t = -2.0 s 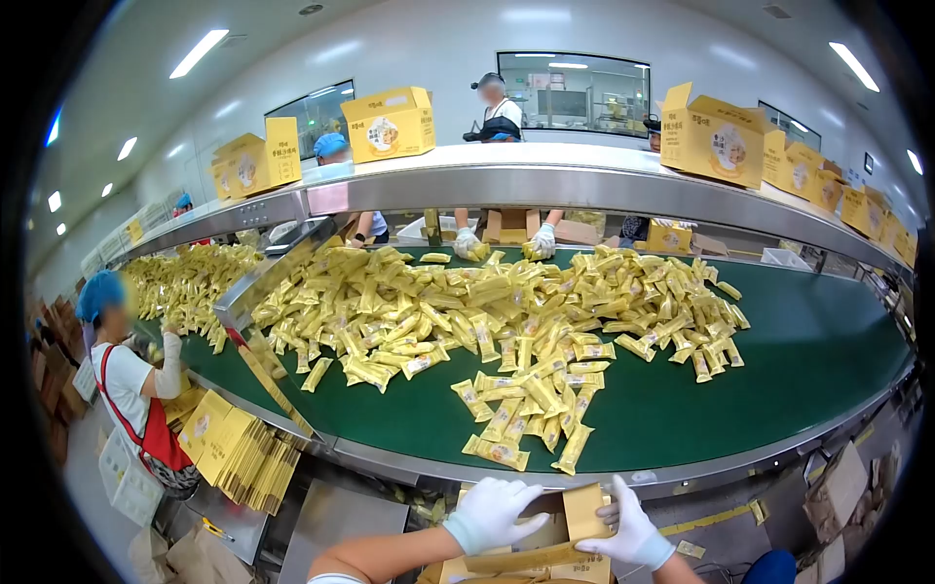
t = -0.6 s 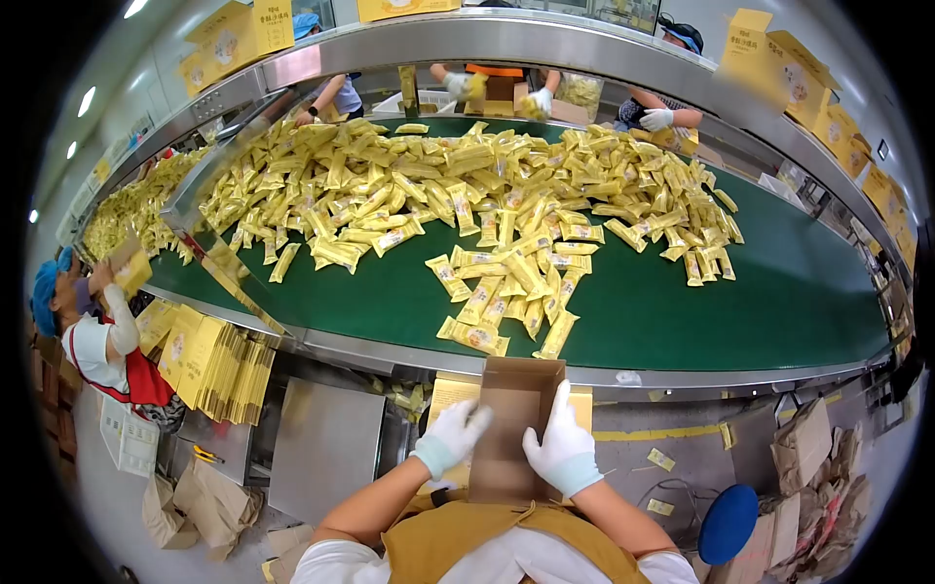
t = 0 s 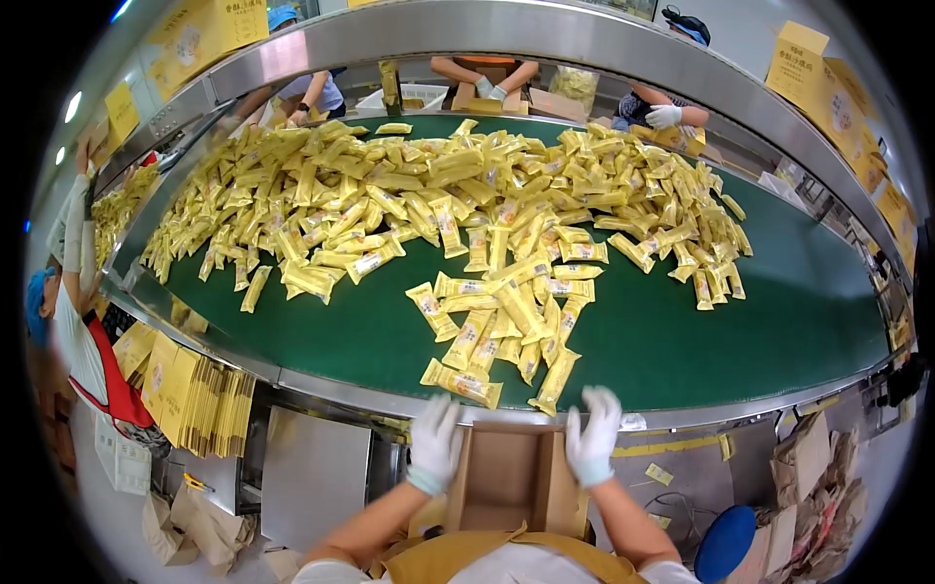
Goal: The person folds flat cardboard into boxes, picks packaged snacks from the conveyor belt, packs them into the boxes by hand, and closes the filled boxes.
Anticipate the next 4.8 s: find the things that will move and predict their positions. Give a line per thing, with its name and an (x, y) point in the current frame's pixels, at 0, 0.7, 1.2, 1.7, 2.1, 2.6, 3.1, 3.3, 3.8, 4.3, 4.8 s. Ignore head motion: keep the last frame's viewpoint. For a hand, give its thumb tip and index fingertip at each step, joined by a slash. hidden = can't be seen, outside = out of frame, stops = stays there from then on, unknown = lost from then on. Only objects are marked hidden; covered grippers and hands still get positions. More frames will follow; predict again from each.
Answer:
bunch of yellow snack packets: hidden (438, 351) (431, 366) (439, 343) (428, 323) (432, 328) (432, 341) (439, 349) (443, 352) (504, 337) (476, 360)
bunch of yellow snack packets: hidden (558, 368) (592, 373) (570, 399) (557, 334) (562, 328) (562, 364) (563, 378) (627, 356) (589, 392) (583, 396)
left hand: (460, 432)/(454, 403) (461, 395)/(459, 353) (415, 406)/(421, 384) (461, 363)/(448, 345) (434, 342)/(416, 325) (435, 351)/(419, 328) (429, 352)/(426, 327) (452, 380)/(432, 327) (471, 370)/(448, 337) (536, 349)/(516, 334) (491, 399)/(469, 346)
right hand: (572, 413)/(585, 391) (551, 354)/(549, 323) (621, 385)/(628, 354) (594, 395)/(578, 384) (567, 363)/(572, 338) (564, 357)/(586, 322) (583, 375)/(578, 348) (563, 405)/(581, 360) (609, 363)/(632, 358) (585, 426)/(606, 378) (584, 425)/(600, 381)

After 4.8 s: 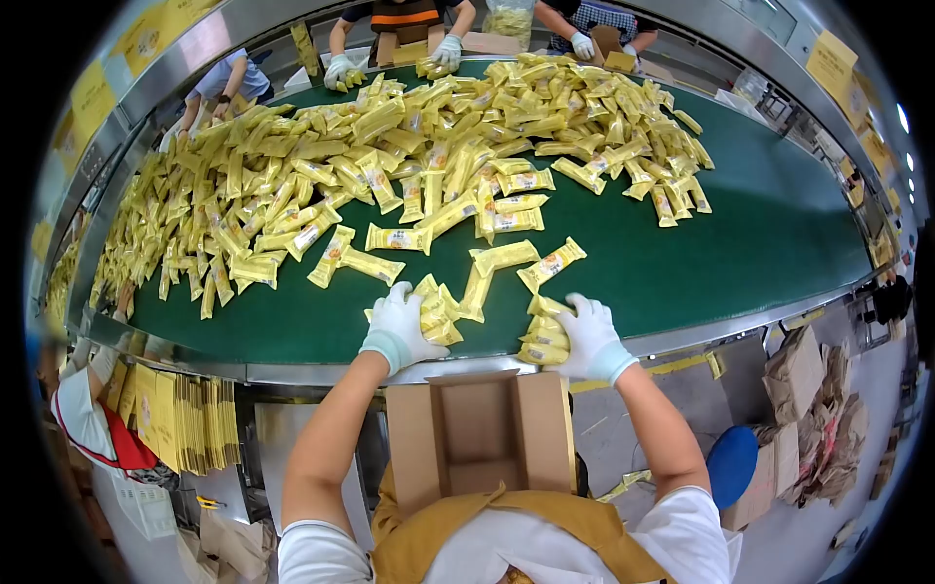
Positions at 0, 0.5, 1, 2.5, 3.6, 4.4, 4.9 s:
bunch of yellow snack packets: (430, 312) (426, 323) (333, 329) (473, 425) (473, 409) stops
bunch of yellow snack packets: (548, 333) (540, 319) (567, 343) (481, 465) stops
bunch of yellow snack packets: hidden hidden hidden hidden (370, 276) (447, 280) (381, 259)
bunch of yellow snack packets: hidden hidden hidden hidden (569, 299) (511, 321) (462, 341)
left hand: (445, 352)/(415, 301) (443, 360)/(419, 305) (292, 316)/(334, 295) (471, 448)/(485, 425) (421, 304)/(388, 265) (453, 300)/(435, 276) (380, 280)/(369, 258)
right hand: (549, 365)/(559, 315) (536, 352)/(548, 303) (561, 381)/(554, 332) (515, 426)/(491, 416) (560, 302)/(594, 276) (524, 329)/(509, 311) (479, 331)/(473, 327)

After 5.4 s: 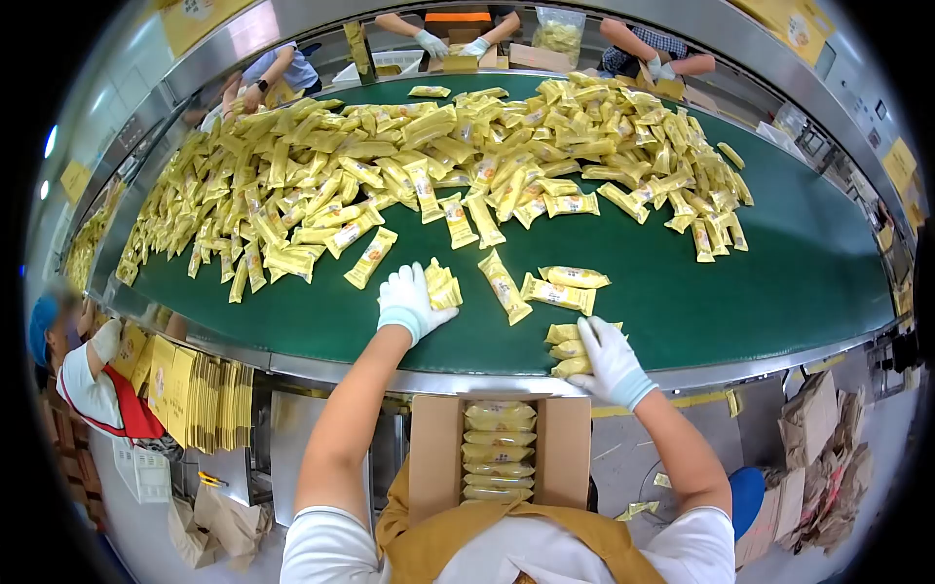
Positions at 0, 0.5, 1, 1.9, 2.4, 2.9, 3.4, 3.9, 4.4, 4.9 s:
bunch of yellow snack packets: (437, 288) (386, 261) (403, 276) (392, 398) (511, 437) (500, 427) stops
bunch of yellow snack packets: (573, 349) (546, 305) (568, 339) (487, 480) (488, 493) (498, 479) stops
pair of yellow snack packets: hidden hidden (470, 221) (470, 221) (470, 221) (470, 221) (474, 217) (455, 309) (470, 325) (458, 330)
pair of yellow snack packets: hidden hidden hidden hidden hidden hidden (573, 242) (607, 317) (588, 337) (586, 358)
left hand: (454, 311)/(420, 266) (408, 263)/(391, 254) (423, 301)/(380, 249) (322, 377)/(406, 348) (506, 442)/(520, 401) (483, 370)/(496, 366) (497, 256)/(487, 244) (450, 308)/(441, 275) (458, 345)/(447, 323) (452, 356)/(443, 309)
right hand: (573, 379)/(583, 321) (538, 332)/(557, 288) (564, 369)/(574, 313) (504, 507)/(476, 442) (505, 510)/(486, 471) (566, 347)/(556, 353) (545, 238)/(554, 224) (600, 299)/(615, 287) (595, 353)/(605, 339) (597, 374)/(607, 335)

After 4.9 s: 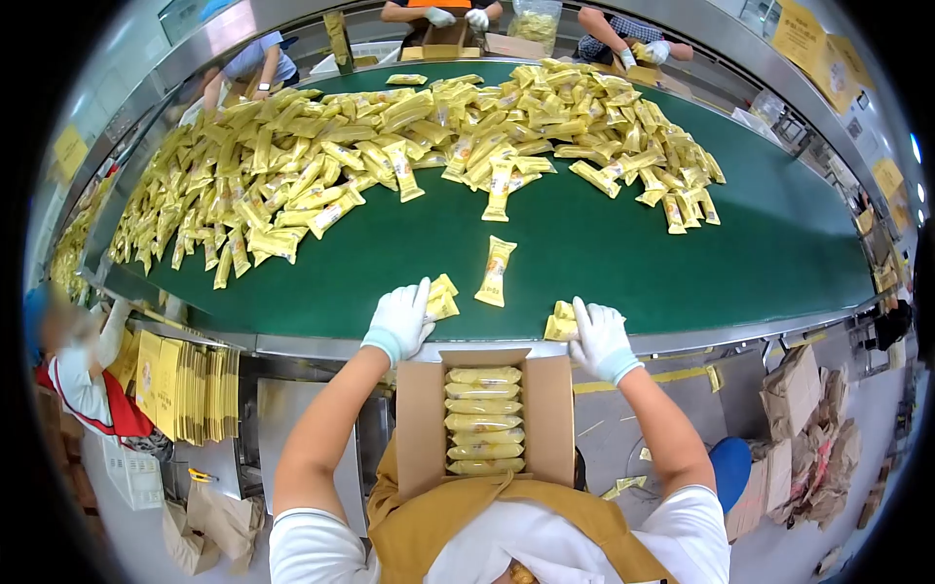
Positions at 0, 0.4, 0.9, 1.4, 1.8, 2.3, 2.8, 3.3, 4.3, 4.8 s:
yellow cardboard snack box: (484, 420) (484, 420) (484, 420) (483, 419) (495, 437) (532, 350) outside outside outside outside
yellow cardboard snack box: hidden hidden hidden hidden hidden (478, 422) (478, 422) (478, 422) (474, 416) (507, 418)
pair of yellow snack packets: (438, 299) (419, 314) (501, 414) (498, 424) hidden hidden hidden hidden hidden hidden
pair of yellow snack packets: (564, 323) (488, 434) (480, 463) (508, 466) hidden hidden hidden hidden hidden hidden
left hand: (433, 325)/(424, 279) (430, 355)/(391, 283) (487, 439)/(498, 391) (514, 485)/(502, 416) (452, 456)/(444, 421) (501, 446)/(451, 380) (371, 27)/outside outside (411, 389)/(382, 379) (438, 379)/(407, 339)
right hand: (575, 337)/(582, 298) (512, 460)/(504, 423) (506, 487)/(499, 475) (516, 363)/(530, 331) (540, 396)/(537, 385) (602, 350)/(615, 357) outside outside (544, 392)/(557, 377) (587, 438)/(582, 411)

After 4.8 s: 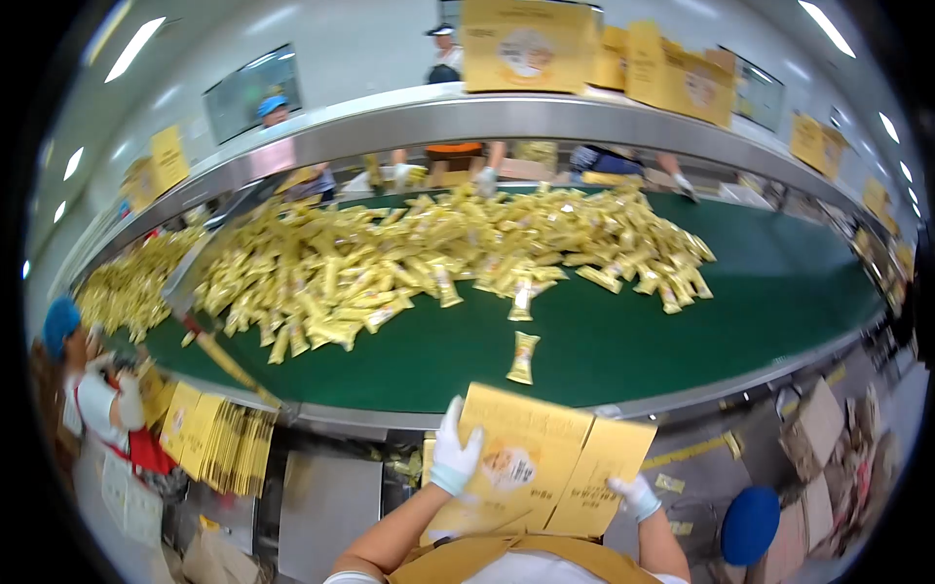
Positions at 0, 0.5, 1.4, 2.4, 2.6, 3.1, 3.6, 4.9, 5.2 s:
yellow cardboard snack box: (538, 467) (758, 370) (719, 321) (623, 302) (599, 318) (459, 299) (517, 359) (527, 468) (502, 477)
heap of yellow snack packets: (650, 260) (650, 260) (640, 267) (563, 291) (527, 308) (433, 333) (435, 342) stops
left hand: (480, 430)/(455, 399) (579, 427)/(591, 391) (596, 414)/(608, 389) (597, 398)/(601, 363) (580, 396)/(587, 369) (466, 399)/(459, 365) (450, 417)/(409, 379) (412, 524)/(460, 521) (421, 528)/(421, 515)
right hand: (610, 482)/(604, 462) (756, 391)/(757, 391) (741, 332)/(738, 331) (614, 325)/(620, 311) (586, 348)/(591, 334) (476, 359)/(475, 342) (518, 429)/(518, 413) (601, 442)/(612, 422) (569, 455)/(572, 437)

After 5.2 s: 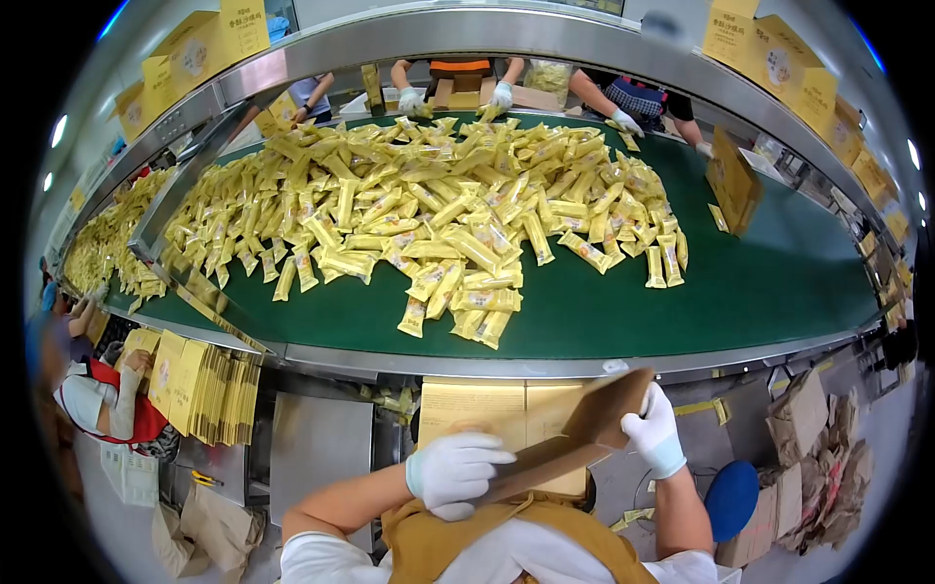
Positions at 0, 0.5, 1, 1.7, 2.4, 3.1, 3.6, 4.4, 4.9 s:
yellow cardboard snack box: (567, 441) (503, 435) (507, 436) (514, 429) (479, 432) (478, 423) (462, 412) stops
bunch of yellow snack packets: hidden hidden hidden hidden hidden (486, 307) (482, 302) (540, 319) (551, 309)
left hand: (484, 503)/(476, 484) (507, 428)/(525, 391) (511, 476)/(529, 404) (452, 408)/(494, 410) (445, 429)/(440, 430) (438, 419)/(428, 392) (458, 293)/(446, 262) (437, 322)/(428, 295) (426, 301)/(421, 289)
right hand: (624, 415)/(627, 396) (560, 487)/(554, 433) (537, 437)/(583, 380) (591, 428)/(611, 370) (511, 441)/(529, 383) (522, 428)/(525, 408) (478, 304)/(477, 273) (535, 344)/(543, 322) (552, 321)/(562, 300)

